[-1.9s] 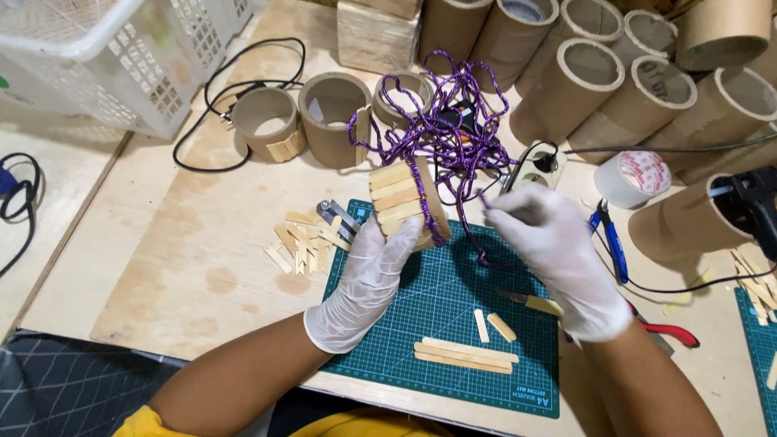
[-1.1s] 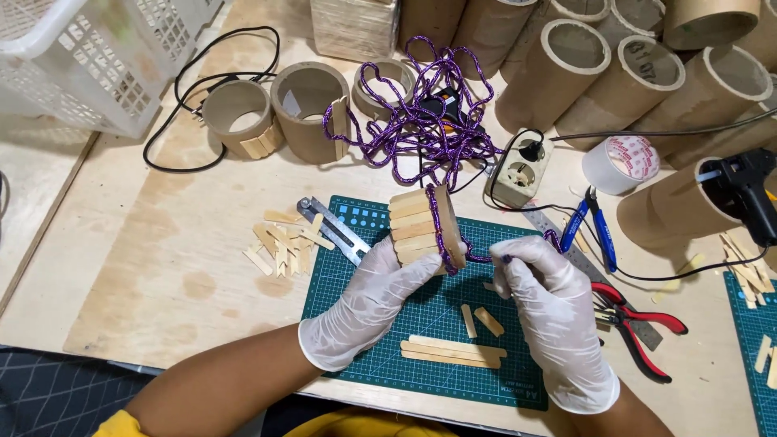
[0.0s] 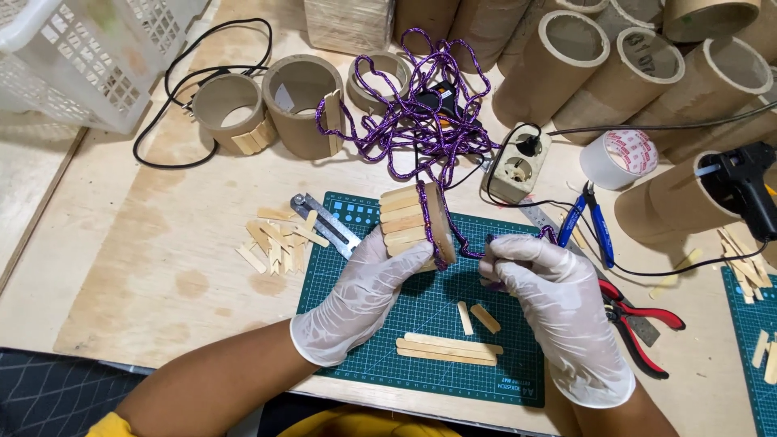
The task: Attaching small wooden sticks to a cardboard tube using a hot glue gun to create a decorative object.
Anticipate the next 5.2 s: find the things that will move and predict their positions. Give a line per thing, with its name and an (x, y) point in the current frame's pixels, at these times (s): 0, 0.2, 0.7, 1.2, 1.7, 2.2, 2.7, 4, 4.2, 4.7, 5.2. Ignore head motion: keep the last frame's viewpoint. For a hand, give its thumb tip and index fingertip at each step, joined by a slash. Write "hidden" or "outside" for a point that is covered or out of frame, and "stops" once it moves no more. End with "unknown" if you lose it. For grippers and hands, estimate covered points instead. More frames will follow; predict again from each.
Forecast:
shiny purple cord: (433, 243) (431, 241) (430, 238) (430, 234) (434, 239) (434, 240) (434, 239) (418, 243) (415, 242) (426, 257) (434, 249)
left hand: (426, 246)/(428, 212) (425, 244)/(426, 210) (421, 242)/(421, 199) (428, 245)/(428, 206) (436, 254)/(428, 211) (439, 257)/(428, 212) (439, 257)/(429, 212) (430, 250)/(413, 204) (424, 246)/(404, 203) (422, 251)/(411, 204) (428, 252)/(420, 207)
right hand: (498, 267)/(494, 248) (507, 269)/(506, 259) (492, 274)/(487, 237) (483, 269)/(487, 249) (466, 267)/(475, 257) (460, 269)/(467, 258) (459, 270)/(457, 251) (447, 282)/(465, 269) (451, 279)/(460, 268) (455, 280)/(462, 274) (467, 279)/(467, 250)

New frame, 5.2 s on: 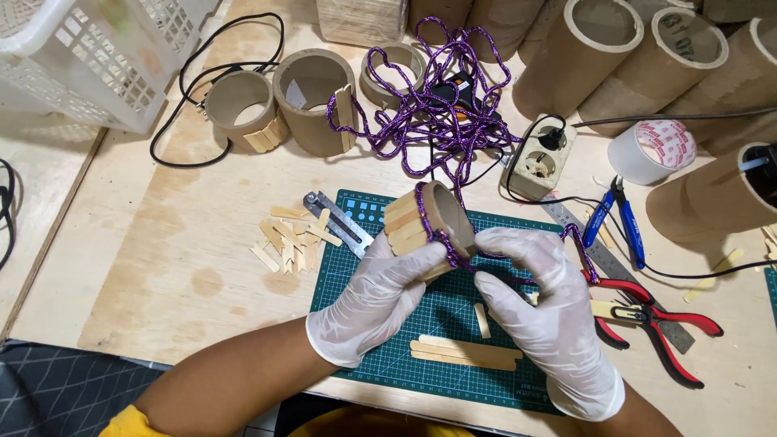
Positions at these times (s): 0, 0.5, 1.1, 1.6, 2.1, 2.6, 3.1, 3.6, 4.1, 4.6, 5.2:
cardboard tube covered with wooden sticks: (429, 225) (436, 230) (437, 229) (434, 227) (437, 224) (429, 218) (435, 223) (444, 220) (435, 219) (435, 215) (412, 195)
shiny purple cord: (446, 244) (453, 248) (453, 243) (452, 240) (449, 232) (442, 229) (447, 229) (455, 226) (449, 223) (448, 221) (414, 207)
left hand: (439, 248)/(431, 200) (457, 273)/(453, 214) (452, 259)/(449, 205) (459, 269)/(456, 214) (449, 248)/(450, 202) (432, 238)/(429, 196) (440, 243)/(447, 203) (460, 257)/(461, 208) (465, 251)/(451, 202) (457, 251)/(440, 190) (420, 221)/(408, 170)
right hand: (480, 276)/(481, 245) (473, 270)/(475, 258) (478, 272)/(470, 250) (471, 267)/(470, 251) (466, 266)/(465, 242) (471, 265)/(471, 230) (468, 265)/(468, 248) (477, 255)/(473, 238) (466, 258)/(465, 238) (476, 251)/(469, 221) (467, 277)/(464, 242)

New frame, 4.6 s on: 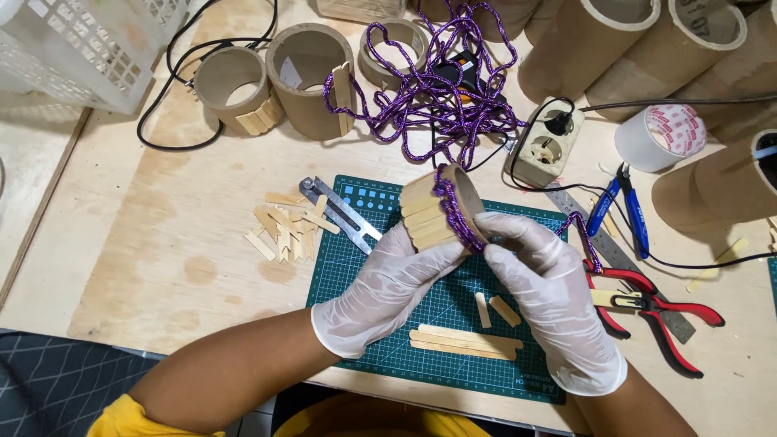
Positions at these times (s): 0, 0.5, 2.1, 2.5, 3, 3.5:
cardboard tube covered with wooden sticks: (442, 211) (418, 190) (429, 197) (440, 205) (448, 216) (453, 223)
shiny purple cord: (455, 217) (419, 202) (411, 213) (424, 221) (428, 229) (432, 234)
black hot glue gun: (767, 157) (767, 157) hidden (555, 377) (517, 356) (511, 355)
left hand: (465, 250)/(447, 184) (427, 218)/(413, 163) (428, 230)/(421, 182) (432, 244)/(434, 180) (437, 258)/(446, 202) (440, 263)/(453, 221)
right hand: (484, 250)/(477, 218) (474, 276)/(471, 239) unknown

